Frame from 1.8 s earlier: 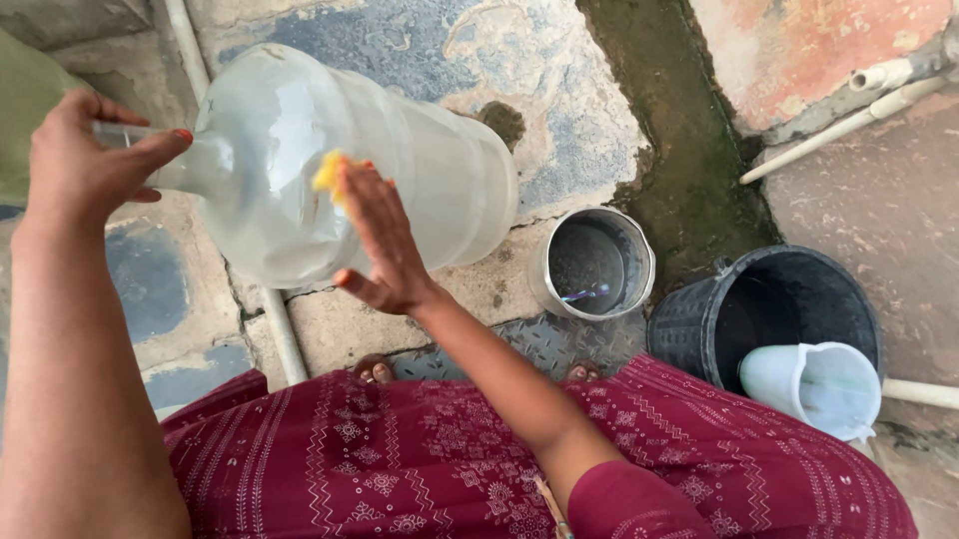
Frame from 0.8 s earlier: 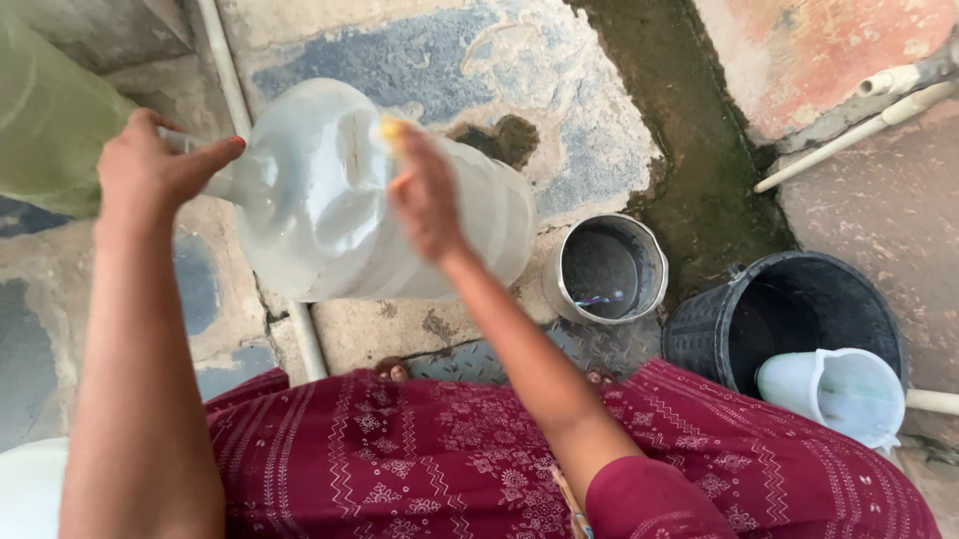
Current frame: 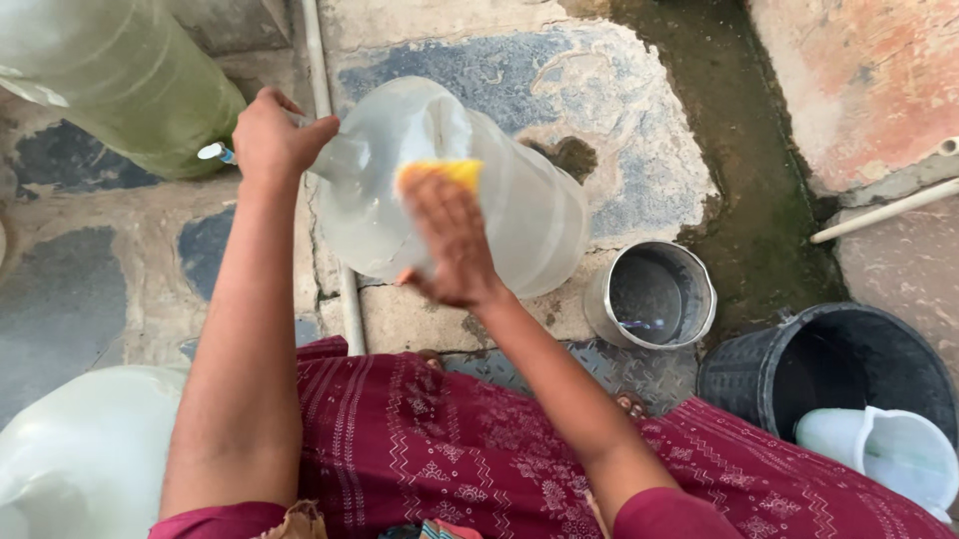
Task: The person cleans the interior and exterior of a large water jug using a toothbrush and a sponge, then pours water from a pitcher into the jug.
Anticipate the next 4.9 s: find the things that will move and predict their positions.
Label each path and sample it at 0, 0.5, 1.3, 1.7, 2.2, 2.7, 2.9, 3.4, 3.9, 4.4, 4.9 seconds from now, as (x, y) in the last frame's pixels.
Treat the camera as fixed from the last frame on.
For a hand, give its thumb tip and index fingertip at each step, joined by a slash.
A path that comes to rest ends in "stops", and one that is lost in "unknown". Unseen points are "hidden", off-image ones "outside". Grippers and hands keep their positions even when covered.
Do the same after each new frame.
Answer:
large clear plastic water jug: (447, 190) (443, 197) (435, 194) (443, 193) (422, 185) (449, 195) (445, 188) (437, 179) (439, 189) (436, 193) (435, 202)
yellow sponge: (442, 177) (438, 181) (461, 188) (571, 217) (537, 192) (590, 239) (541, 170) (543, 173) (545, 176) (522, 158) (386, 236)
left hand: (332, 126)/(291, 116) (363, 127)/(328, 105) (358, 100)/(330, 74) (355, 114)/(330, 83) (300, 134)/(275, 126) (317, 136)/(294, 133) (310, 134)/(294, 127) (311, 123)/(285, 119) (338, 136)/(282, 108) (349, 133)/(294, 104) (350, 123)/(308, 102)
right hand: (417, 278)/(419, 198) (396, 272)/(402, 178) (431, 263)/(450, 193) (567, 219)/(567, 194) (512, 236)/(542, 191) (619, 215)/(584, 216) (531, 193)/(540, 166) (608, 222)/(579, 214) (549, 184)/(546, 170) (509, 196)/(517, 149) (338, 314)/(358, 223)

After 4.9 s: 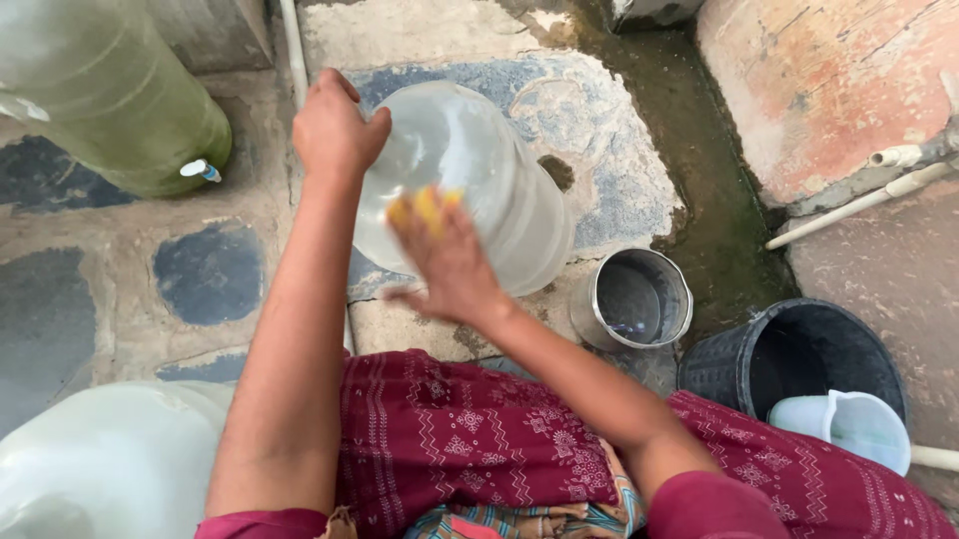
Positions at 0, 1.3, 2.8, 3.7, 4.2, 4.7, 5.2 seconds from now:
large clear plastic water jug: (457, 186) (479, 168) (462, 181) (468, 168) (466, 173) (452, 169) (466, 165)
yellow sponge: (426, 208) (505, 200) (577, 229) (552, 186) (533, 152) (576, 206) (509, 174)
left hand: (384, 113)/(346, 94) (406, 113)/(369, 93) (367, 134)/(339, 115) (374, 117)/(342, 102) (384, 119)/(327, 97) (359, 111)/(325, 94) (379, 104)/(344, 88)
right hand: (384, 278)/(399, 197) (475, 268)/(500, 192) (605, 210)/(569, 213) (600, 226)/(556, 227) (534, 188)/(539, 157) (579, 209)/(577, 193) (486, 231)/(497, 165)

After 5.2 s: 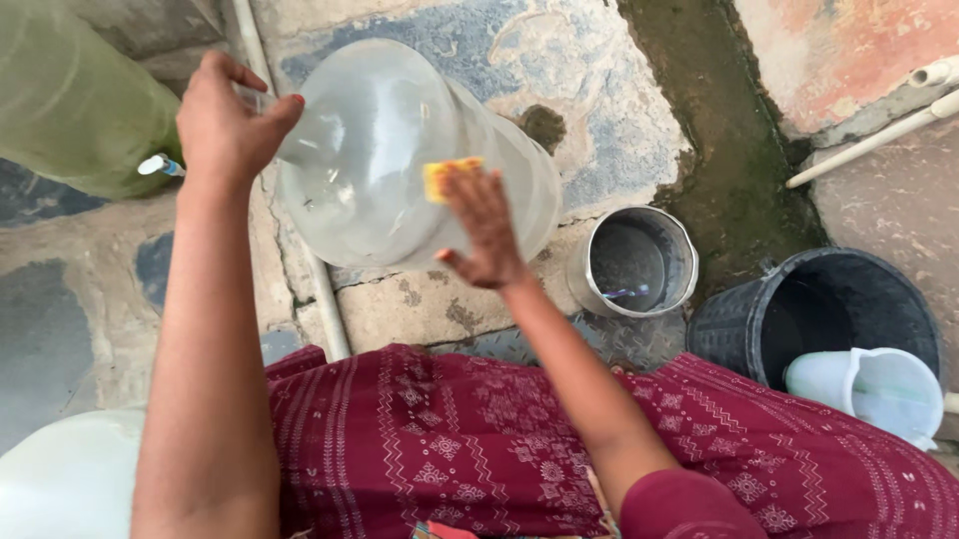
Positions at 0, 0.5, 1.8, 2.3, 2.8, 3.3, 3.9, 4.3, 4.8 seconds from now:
large clear plastic water jug: (411, 162) (423, 171) (428, 153) (426, 163) (407, 171) (405, 170) (403, 174) (404, 161) (417, 167)
yellow sponge: (450, 178) (463, 101) (506, 153) (458, 161) (478, 158) (494, 155) (528, 179) (531, 173) (567, 205)
left hand: (291, 104)/(244, 90) (350, 124)/(293, 74) (347, 118)/(293, 79) (319, 136)/(275, 103) (276, 143)/(235, 123) (277, 132)/(226, 115) (283, 135)/(220, 118) (285, 130)/(209, 108) (292, 125)/(231, 106)
right hand: (429, 250)/(435, 168) (455, 159)/(450, 89) (489, 208)/(514, 149) (460, 233)/(472, 159) (589, 207)/(544, 203) (489, 192)/(501, 151) (510, 199)/(527, 167) (510, 206)/(534, 170) (597, 180)/(550, 183)

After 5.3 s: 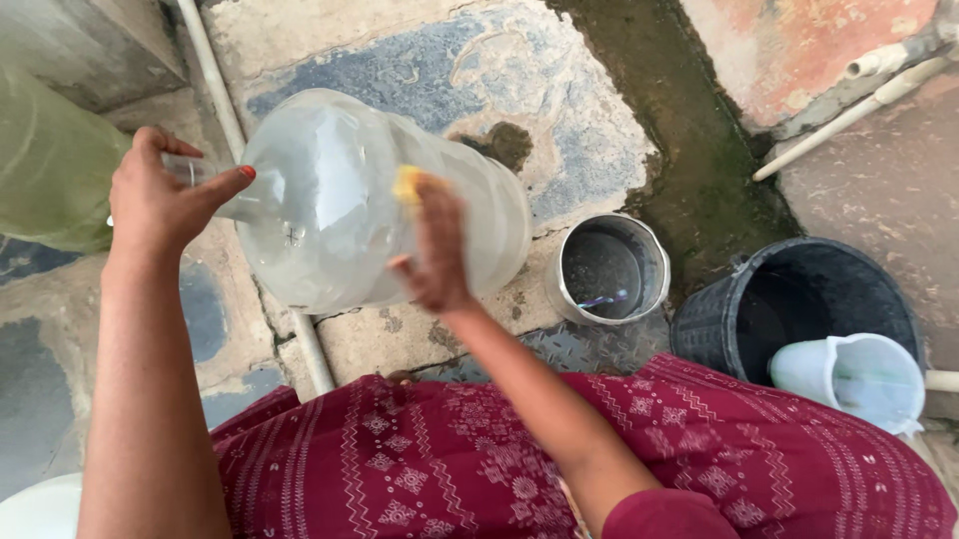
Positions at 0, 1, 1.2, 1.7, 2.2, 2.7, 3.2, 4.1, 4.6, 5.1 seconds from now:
large clear plastic water jug: (372, 204) (358, 204) (360, 201) (359, 208) (369, 203) (353, 220) (351, 230) (366, 209) (367, 211) (383, 219)
yellow sponge: (411, 186) (499, 197) (346, 212) (348, 218) (350, 226) (345, 286) (337, 210) (463, 220) hidden hidden
left hand: (246, 180)/(182, 160) (226, 189)/(160, 179) (225, 185)/(157, 173) (225, 189)/(161, 178) (254, 173)/(190, 146) (249, 187)/(196, 162) (252, 189)/(202, 169) (246, 189)/(217, 171) (230, 201)/(199, 178) (227, 181)/(190, 176)
right hand: (405, 254)/(426, 184) (482, 209)/(493, 182) (364, 286)/(372, 209) (539, 216)/(529, 215) (327, 244)/(338, 164) (330, 329)/(308, 282) (319, 241)/(314, 195) (451, 230)/(473, 183) (540, 237)/(529, 220) (513, 202)/(529, 180)

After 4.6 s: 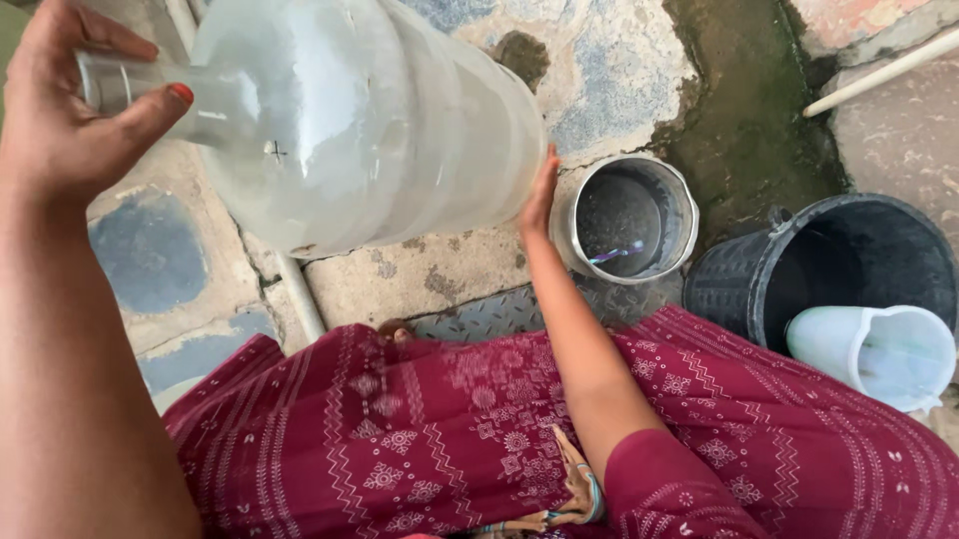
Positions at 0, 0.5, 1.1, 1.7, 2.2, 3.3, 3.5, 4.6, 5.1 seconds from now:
large clear plastic water jug: (354, 123) (375, 134) (368, 131) (360, 114) (359, 132) (376, 139) (373, 151) (375, 138) (358, 124)
yellow sponge: hidden hidden hidden (556, 153) hidden (310, 168) (339, 136) (419, 107) (423, 119)
left hand: (174, 102)/(127, 69) (169, 75)/(120, 67) (164, 80)/(111, 66) (151, 63)/(125, 43) (159, 54)/(113, 60) (177, 28)/(148, 47) (221, 57)/(182, 54) (252, 55)/(191, 40) (213, 34)/(162, 28)
right hand: (558, 161)/(546, 141) (532, 117)/(551, 90) (537, 140)/(560, 110) (516, 180)/(553, 151) (552, 125)/(538, 120) (322, 286)/(296, 179) (341, 200)/(327, 141) (385, 226)/(415, 110) (367, 234)/(428, 122)

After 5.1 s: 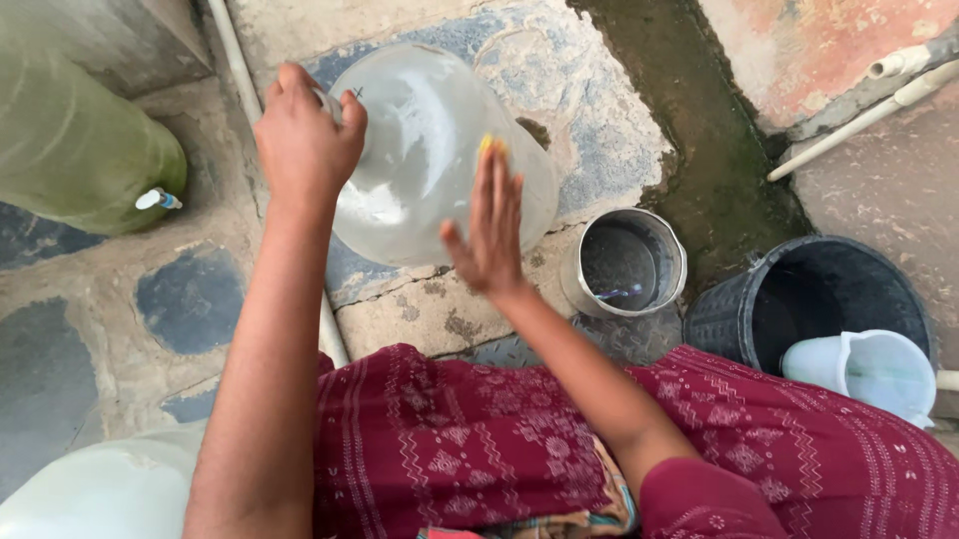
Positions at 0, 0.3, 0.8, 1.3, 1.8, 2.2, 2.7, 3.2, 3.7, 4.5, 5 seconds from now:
large clear plastic water jug: (432, 157) (434, 153) (434, 149) (447, 150) (446, 161) (447, 166) (420, 167) (444, 161) (440, 167) (436, 180) (423, 188)
yellow sponge: (489, 148) (456, 212) (522, 167) (481, 158) (551, 227) (553, 157) (557, 186) (423, 218) (452, 156) (492, 204) (433, 249)
left hand: (344, 91)/(310, 86) (326, 83)/(296, 82) (315, 99)/(287, 91) (314, 107)/(292, 100) (307, 99)/(281, 110) (314, 105)/(289, 92) (290, 110)/(274, 109) (337, 91)/(310, 94) (394, 112)/(365, 97) (381, 121)/(347, 111) (301, 119)/(275, 120)
right hand: (442, 230)/(490, 153) (414, 286)/(446, 218) (487, 246)/(516, 183) (503, 222)/(507, 151) (594, 212)/(544, 207) (558, 160)/(548, 150) (533, 203)/(559, 180) (399, 299)/(393, 219) (386, 267)/(420, 158) (467, 292)/(483, 215) (429, 331)/(416, 274)

